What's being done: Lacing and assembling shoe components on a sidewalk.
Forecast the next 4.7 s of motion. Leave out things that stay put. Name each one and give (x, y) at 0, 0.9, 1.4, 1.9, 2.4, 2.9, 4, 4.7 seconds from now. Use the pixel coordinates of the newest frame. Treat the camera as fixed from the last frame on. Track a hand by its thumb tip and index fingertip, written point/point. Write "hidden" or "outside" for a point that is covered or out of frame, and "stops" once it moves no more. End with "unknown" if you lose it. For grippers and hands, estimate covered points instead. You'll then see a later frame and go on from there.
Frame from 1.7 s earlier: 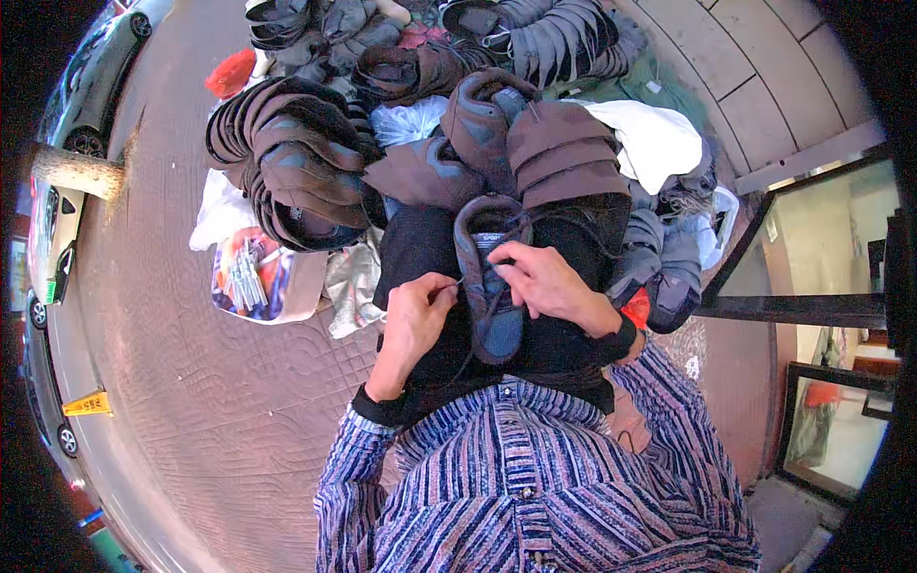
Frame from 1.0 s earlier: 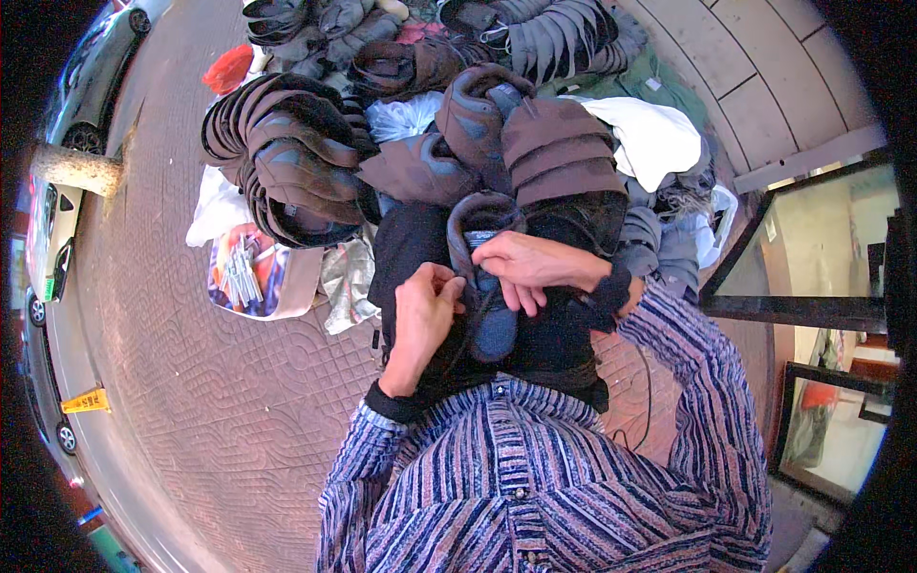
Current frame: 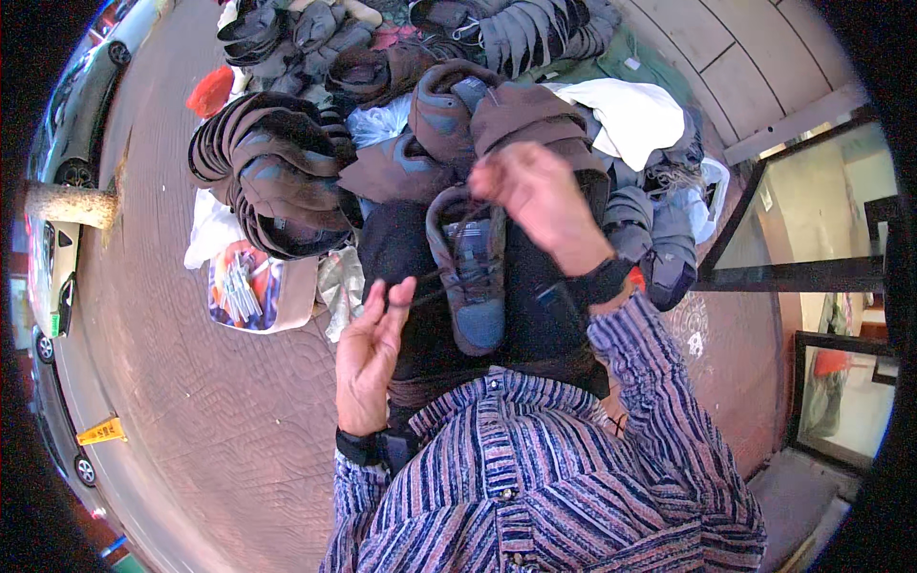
dark brown shoelace: (447, 265) (629, 185) (621, 201) (487, 229) (402, 261) (451, 265) (394, 238) (538, 242)
left hand: (382, 298)/(391, 282) (543, 230)/(560, 209) (482, 260)/(485, 251) (264, 226)/(284, 217) (460, 262)/(465, 254) (446, 265)/(447, 257) (464, 264)/(457, 244) (360, 253)/(357, 226)
right hand: (516, 152)/(504, 155) (748, 140)/(736, 116) (763, 149)/(745, 129) (479, 189)/(479, 185) (456, 234)/(438, 208) (465, 236)/(453, 197) (466, 235)/(459, 206) (666, 216)/(662, 195)

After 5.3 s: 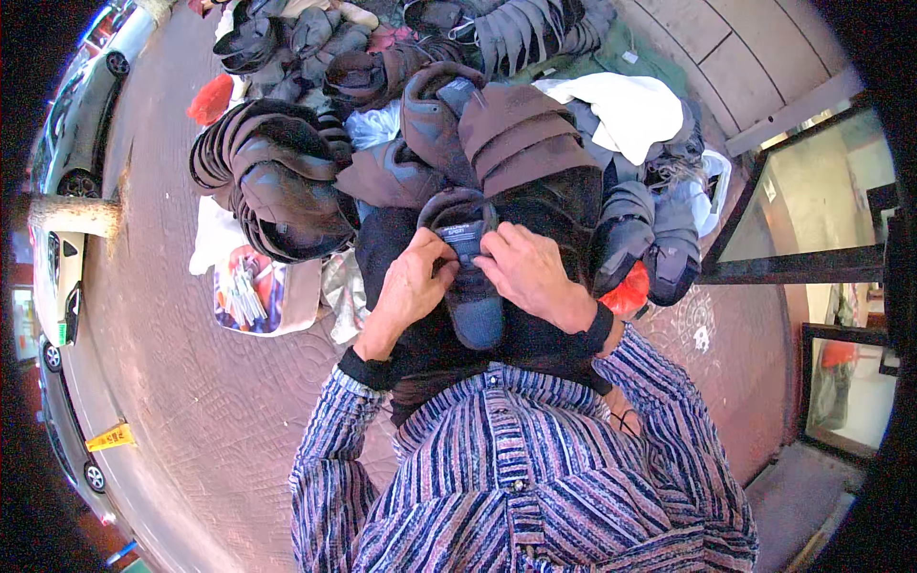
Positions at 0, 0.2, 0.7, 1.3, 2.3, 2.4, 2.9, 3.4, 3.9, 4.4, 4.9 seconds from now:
brown and blue laced shoe upper: (467, 269) (469, 269) (468, 270) (459, 253) (478, 273) (478, 274) (473, 277) (475, 283) (465, 271) (465, 271) (471, 266)
dark brown shoelace: (468, 275) (471, 276) (472, 275) (628, 253) (480, 263) (481, 264) (478, 253) (486, 250) (477, 249) (420, 167) (474, 169)
left hand: (454, 268)/(450, 260) (454, 267)/(451, 261) (452, 271)/(451, 258) (559, 262)/(552, 257) (469, 247)/(470, 236) (469, 245)/(471, 235) (469, 244)/(474, 238) (458, 236)/(460, 229) (409, 235)/(420, 240) (358, 160)/(388, 161) (443, 212)/(432, 212)
right hand: (480, 268)/(492, 253) (482, 250)/(496, 243) (492, 254)/(504, 252) (689, 253)/(692, 250) (504, 261)/(502, 251) (507, 264)/(504, 252) (500, 262)/(501, 250) (496, 255)/(500, 237) (512, 282)/(515, 271) (440, 222)/(442, 222) (450, 133)/(476, 158)

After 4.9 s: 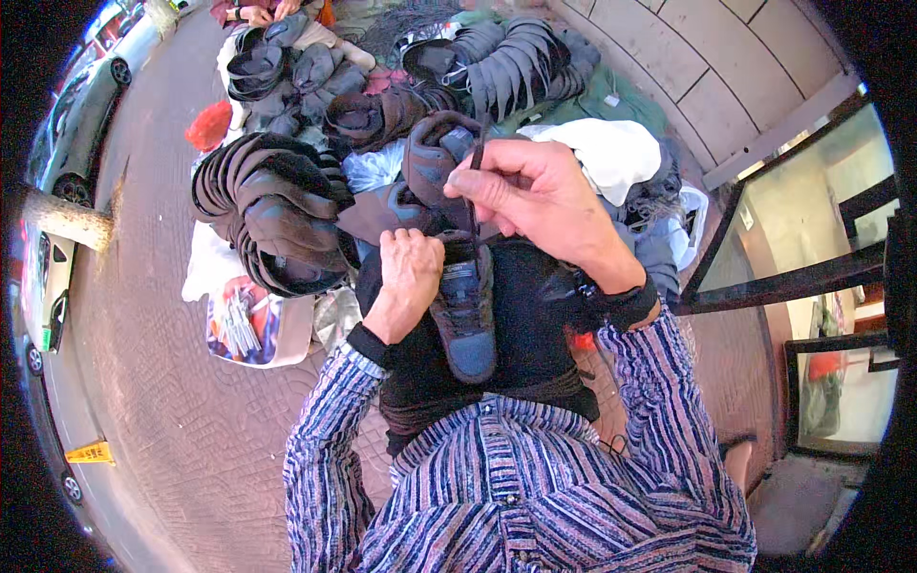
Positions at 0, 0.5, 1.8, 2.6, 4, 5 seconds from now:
brown and blue laced shoe upper: (461, 304) (473, 316) (473, 316) (473, 316) (486, 316) (493, 319)
dark brown shoelace: (473, 215) (483, 287) (519, 209) (458, 248) (465, 256) (475, 260)
left hand: (435, 253)/(424, 253) (462, 328)/(465, 329) (485, 244)/(500, 243) (453, 245)/(455, 248) (464, 252)/(464, 258) (474, 261)/(473, 267)
right hand: (455, 184)/(474, 205) (501, 245)/(503, 236) (543, 188)/(545, 168) (470, 270)/(461, 229) (477, 260)/(475, 246) (484, 266)/(484, 233)

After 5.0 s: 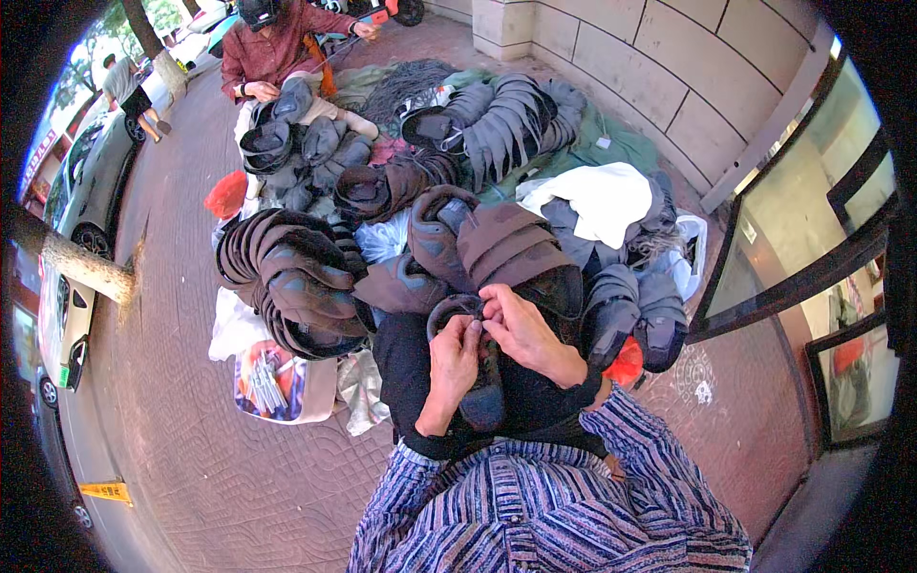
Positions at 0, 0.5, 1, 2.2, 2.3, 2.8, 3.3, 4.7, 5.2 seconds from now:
brown and blue laced shoe upper: (481, 372) (484, 377) (481, 344) (478, 366) (479, 362) (505, 343) (614, 289) (608, 282) (525, 352)
dark brown shoelace: (479, 321) (493, 308) (519, 346) (519, 346) (519, 346) hidden hidden hidden hidden
nested stack of brown shoe uppers: (516, 254) (516, 254) (516, 254) (516, 254) (515, 244) (539, 253) (539, 253) (515, 237) (501, 266)
left hand: (478, 322)/(478, 327) (487, 317)/(491, 327) (405, 327)/(396, 317) (461, 319)/(447, 303) (461, 319)/(450, 300) (437, 332)/(444, 327) (398, 307)/(382, 298) (468, 338)/(480, 322) (520, 303)/(517, 295)
right hand: (488, 325)/(485, 296) (497, 288)/(513, 270) (655, 369)/(640, 366) (498, 303)/(483, 293) (499, 293)/(491, 288) (501, 223)/(450, 242) (514, 348)/(488, 338) (537, 254)/(547, 208) (552, 308)/(538, 237)

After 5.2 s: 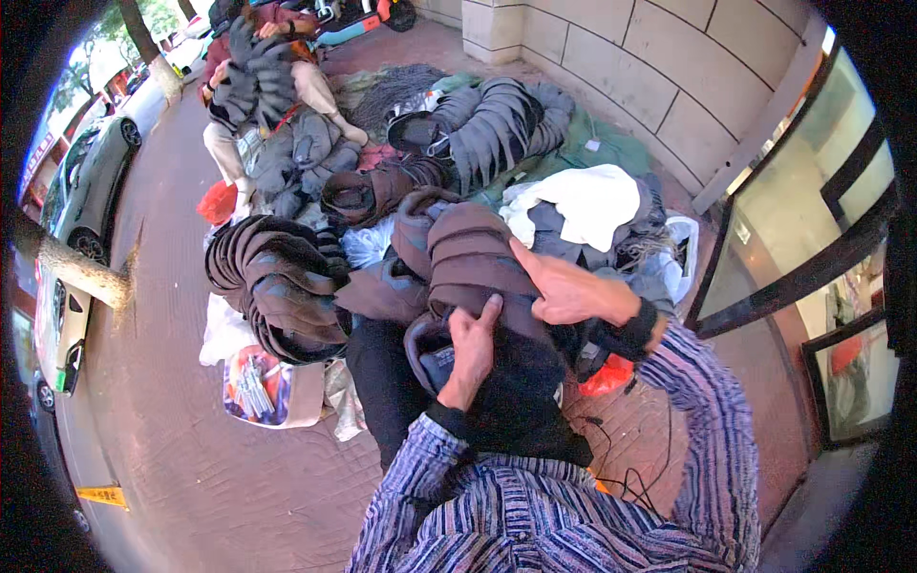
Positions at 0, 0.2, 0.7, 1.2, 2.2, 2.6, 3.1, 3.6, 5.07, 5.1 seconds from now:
nested stack of brown shoe uppers: (480, 265) (504, 270) (498, 259) (513, 200) (485, 271) stops
brown and blue unlaced shoe upper: hidden (461, 367) (450, 364) (517, 425) (456, 376) (462, 375) (492, 356) (543, 315) hidden hidden
small stack of brown and blue shoe uppers: (383, 291) (383, 291) (383, 291) (383, 291) (383, 291) (383, 291) (421, 298) (394, 309) (384, 416) (386, 413)
left hand: (502, 303)/(500, 296) (457, 328)/(452, 315) (438, 338)/(431, 313) (466, 377)/(501, 344) (419, 314)/(432, 313) (409, 333)/(421, 318) (422, 310)/(394, 239) (365, 351)/(371, 285) (377, 381)/(376, 356) (379, 378)/(378, 356)
right hand: (535, 309)/(521, 237) (537, 318)/(552, 248) (548, 248)/(537, 216) (584, 99)/(535, 73) (448, 308)/(421, 295) (472, 312)/(427, 297) (492, 301)/(466, 272) (564, 239)/(547, 204) unknown

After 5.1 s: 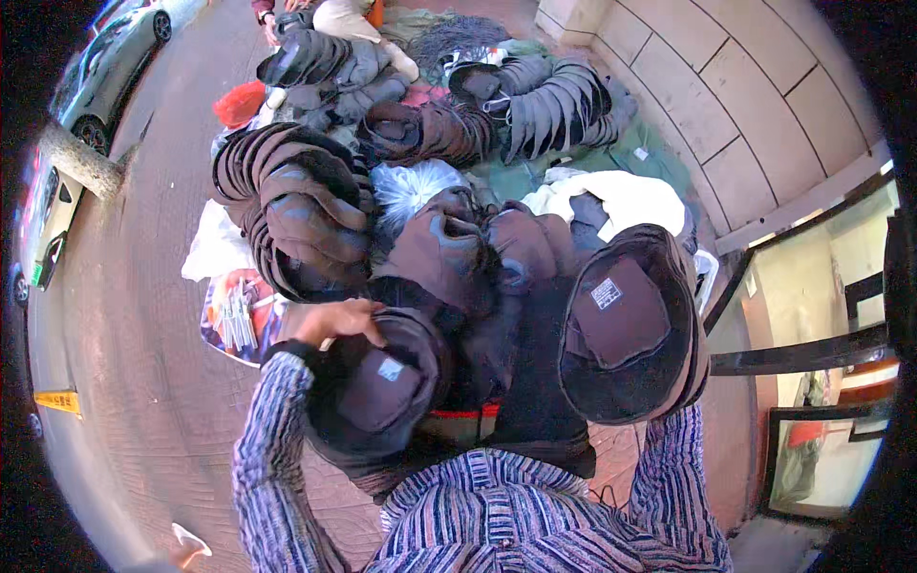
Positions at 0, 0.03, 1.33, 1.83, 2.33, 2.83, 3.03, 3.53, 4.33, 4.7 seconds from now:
brown and blue unlaced shoe upper: hidden hidden (529, 344) (478, 349) (433, 353) (394, 355) (395, 358) (407, 332) (455, 335) (464, 334)
small stack of brown and blue shoe uppers: (378, 381) (381, 378) (423, 361) hidden hidden hidden hidden hidden hidden hidden
dark grey shoelace: hidden hidden hidden (558, 299) (584, 296) (709, 345) (699, 375) (657, 409) (620, 311) (567, 286)
left hand: (382, 344)/(383, 314) (384, 341)/(385, 313) (512, 328)/(502, 290) unknown

